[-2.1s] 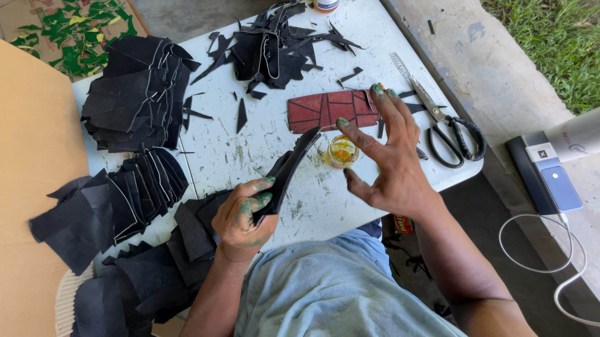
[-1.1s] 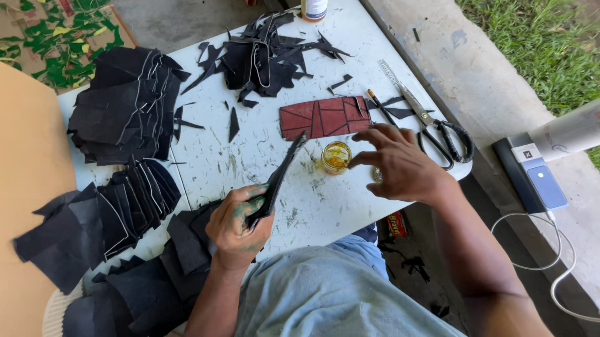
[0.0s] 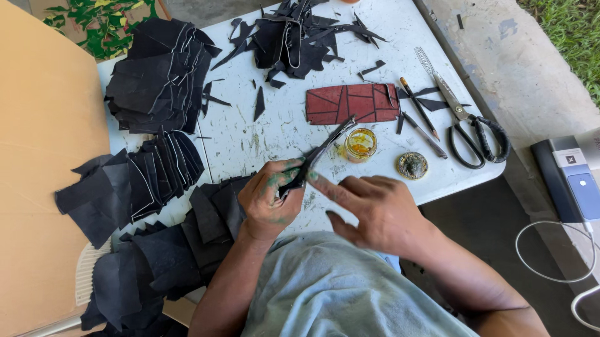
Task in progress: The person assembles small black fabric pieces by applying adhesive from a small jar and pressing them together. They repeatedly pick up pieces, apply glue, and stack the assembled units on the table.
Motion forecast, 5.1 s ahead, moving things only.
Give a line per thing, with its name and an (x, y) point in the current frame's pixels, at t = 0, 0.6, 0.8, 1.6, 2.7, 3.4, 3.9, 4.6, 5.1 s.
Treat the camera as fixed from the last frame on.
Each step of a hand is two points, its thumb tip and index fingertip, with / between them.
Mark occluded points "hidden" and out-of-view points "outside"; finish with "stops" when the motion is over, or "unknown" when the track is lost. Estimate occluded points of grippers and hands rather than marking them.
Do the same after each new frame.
bunch of black fabric pieces: (314, 155) (312, 157) (313, 157) (318, 157) (292, 121) (318, 106) (351, 86) (336, 83) (336, 83)
red template with black lines: (352, 104) (352, 104) (352, 104) (352, 104) (352, 104) (384, 40) (452, 82) (448, 92) (448, 92)
left hand: (300, 173)/(291, 175) (290, 179)/(284, 189) (288, 182)/(285, 194) (295, 175)/(280, 188) (295, 100)/(297, 88) (325, 90)/(325, 76) (352, 74)/(356, 51) (239, 175)/(241, 154) (244, 187)/(239, 162)
right hand: (336, 214)/(318, 178) (346, 186)/(332, 148) (352, 184)/(343, 140) (362, 175)/(362, 129) (386, 119)/(406, 68) (404, 54)/(404, 23) (442, 99)/(439, 88) (315, 203)/(308, 157) (277, 196)/(280, 144)

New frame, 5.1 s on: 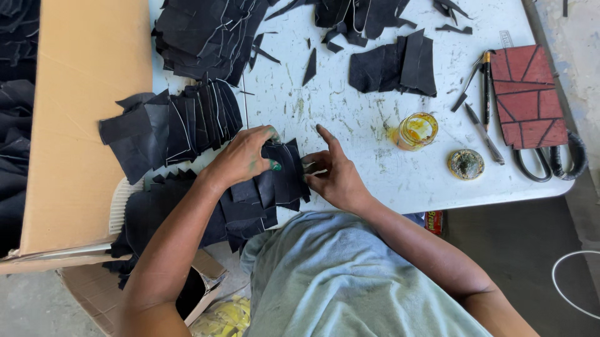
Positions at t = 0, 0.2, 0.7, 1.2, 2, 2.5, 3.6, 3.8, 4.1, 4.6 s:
bunch of black fabric pieces: (283, 174) (284, 174) (279, 168) (298, 134) (343, 140) (376, 174) (386, 174) (373, 161) stops
left hand: (276, 164)/(274, 138) (276, 167)/(275, 139) (271, 166)/(268, 143) (280, 139)/(269, 115) (322, 160)/(311, 159) (341, 181)/(328, 174) (353, 196)/(346, 187) (344, 189)/(344, 186) (341, 186)/(343, 186) (348, 179)/(336, 181)
right hand: (308, 180)/(321, 126) (302, 176)/(313, 125) (291, 181)/(299, 123) (422, 163)/(430, 124) (446, 184)/(441, 144) (397, 162)/(433, 99) (404, 155)/(434, 97) (420, 166)/(443, 112) (420, 190)/(420, 129) (396, 208)/(393, 164)

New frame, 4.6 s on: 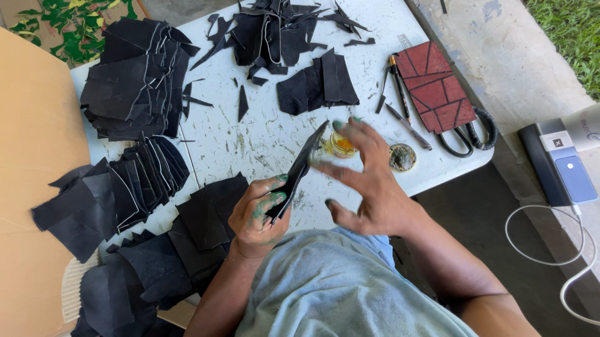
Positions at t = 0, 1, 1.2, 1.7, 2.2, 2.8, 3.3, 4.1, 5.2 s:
bunch of black fabric pieces: (298, 170) (299, 167) (300, 168) (287, 165) (292, 162) (305, 161) (304, 166) (301, 166) (304, 171)
left hand: (290, 190)/(277, 196) (287, 182)/(274, 191) (285, 181)/(272, 189) (278, 177)/(263, 187) (285, 177)/(271, 181) (296, 184)/(284, 178) (294, 180)/(282, 182) (288, 180)/(276, 190) (289, 188)/(272, 200)
right hand: (337, 207)/(322, 168) (323, 222)/(308, 179) (322, 223)/(307, 186) (365, 172)/(355, 143) (368, 181)/(354, 151) (318, 243)/(292, 206) (325, 209)/(307, 170) (325, 197)/(310, 168) (334, 207)/(322, 172)

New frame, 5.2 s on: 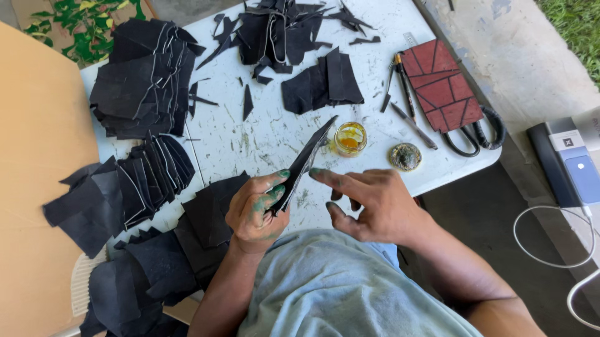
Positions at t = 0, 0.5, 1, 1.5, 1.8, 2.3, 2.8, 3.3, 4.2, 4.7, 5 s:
bunch of black fabric pieces: (303, 165) (305, 166) (306, 165) (306, 165) (272, 163) (302, 88) (300, 77) stops
bunch of black fabric pieces: (211, 210) (211, 210) (211, 210) (211, 210) (211, 210) (211, 210) (211, 210) (211, 210) (266, 183) (289, 173) (298, 171)
left hand: (289, 182)/(272, 194) (291, 184)/(275, 197) (289, 185)/(276, 197) (286, 185)/(277, 197) (253, 162)/(250, 159) (306, 79)/(315, 59) (287, 70)/(293, 45) (247, 226)/(241, 196) (257, 181)/(255, 173) (274, 182)/(270, 177) (286, 186)/(273, 177)
right hand: (334, 201)/(322, 166) (336, 198)/(321, 169) (331, 208)/(316, 167) (349, 178)/(338, 138) (403, 142)/(415, 99) (417, 135)/(447, 88) (358, 173)/(365, 126) (287, 211)/(270, 150) (335, 159)/(342, 108) (363, 164)/(348, 142) (383, 176)/(372, 141)

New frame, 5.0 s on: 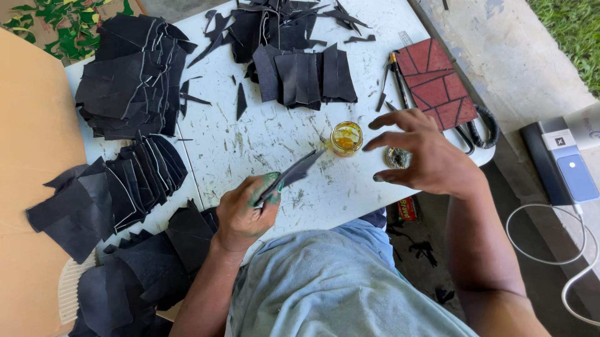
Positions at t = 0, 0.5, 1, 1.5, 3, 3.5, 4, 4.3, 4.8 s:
bunch of black fabric pieces: (289, 174) (303, 195) (311, 204) (304, 174) (305, 173) (302, 174) (287, 167) (287, 162) (295, 164)
left hand: (277, 189)/(264, 180) (288, 192)/(279, 176) (294, 201)/(286, 191) (291, 185)/(288, 185) (292, 185)/(290, 184) (290, 184)/(287, 184) (277, 179)/(270, 176) (280, 171)/(277, 168) (284, 175)/(284, 170)
right hand: (375, 178)/(364, 142) (360, 190)/(354, 136) (358, 183)/(355, 125) (346, 192)/(343, 136) (346, 178)/(348, 142) (333, 194)/(325, 161) (359, 161)/(347, 141) (372, 168)/(354, 141) (332, 227)/(306, 169)

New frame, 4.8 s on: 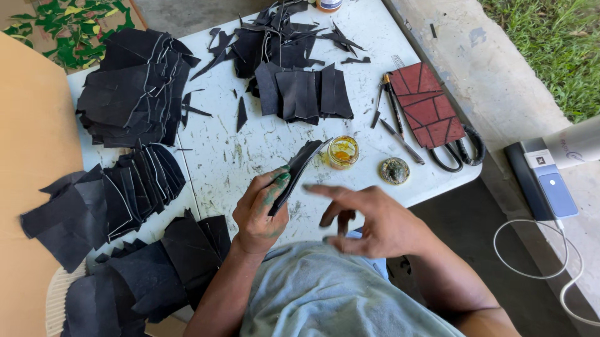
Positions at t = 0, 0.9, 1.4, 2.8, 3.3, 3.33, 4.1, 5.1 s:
bunch of black fabric pieces: (295, 173) (296, 177) (296, 176) (300, 179) (297, 180) (298, 177) (310, 173) (305, 186)
left hand: (284, 183)/(284, 178) (278, 191)/(270, 183) (282, 190)/(269, 179) (283, 191)/(263, 180) (287, 193)/(273, 195) (287, 193)/(273, 195) (291, 187)/(278, 183) (282, 201)/(275, 214)
right hand: (329, 234)/(306, 177) (353, 176)/(340, 156) (366, 215)/(350, 176) (320, 250)/(292, 196) (321, 226)/(312, 176) (322, 226)/(313, 176) (313, 249)/(294, 193) (347, 204)/(346, 158)

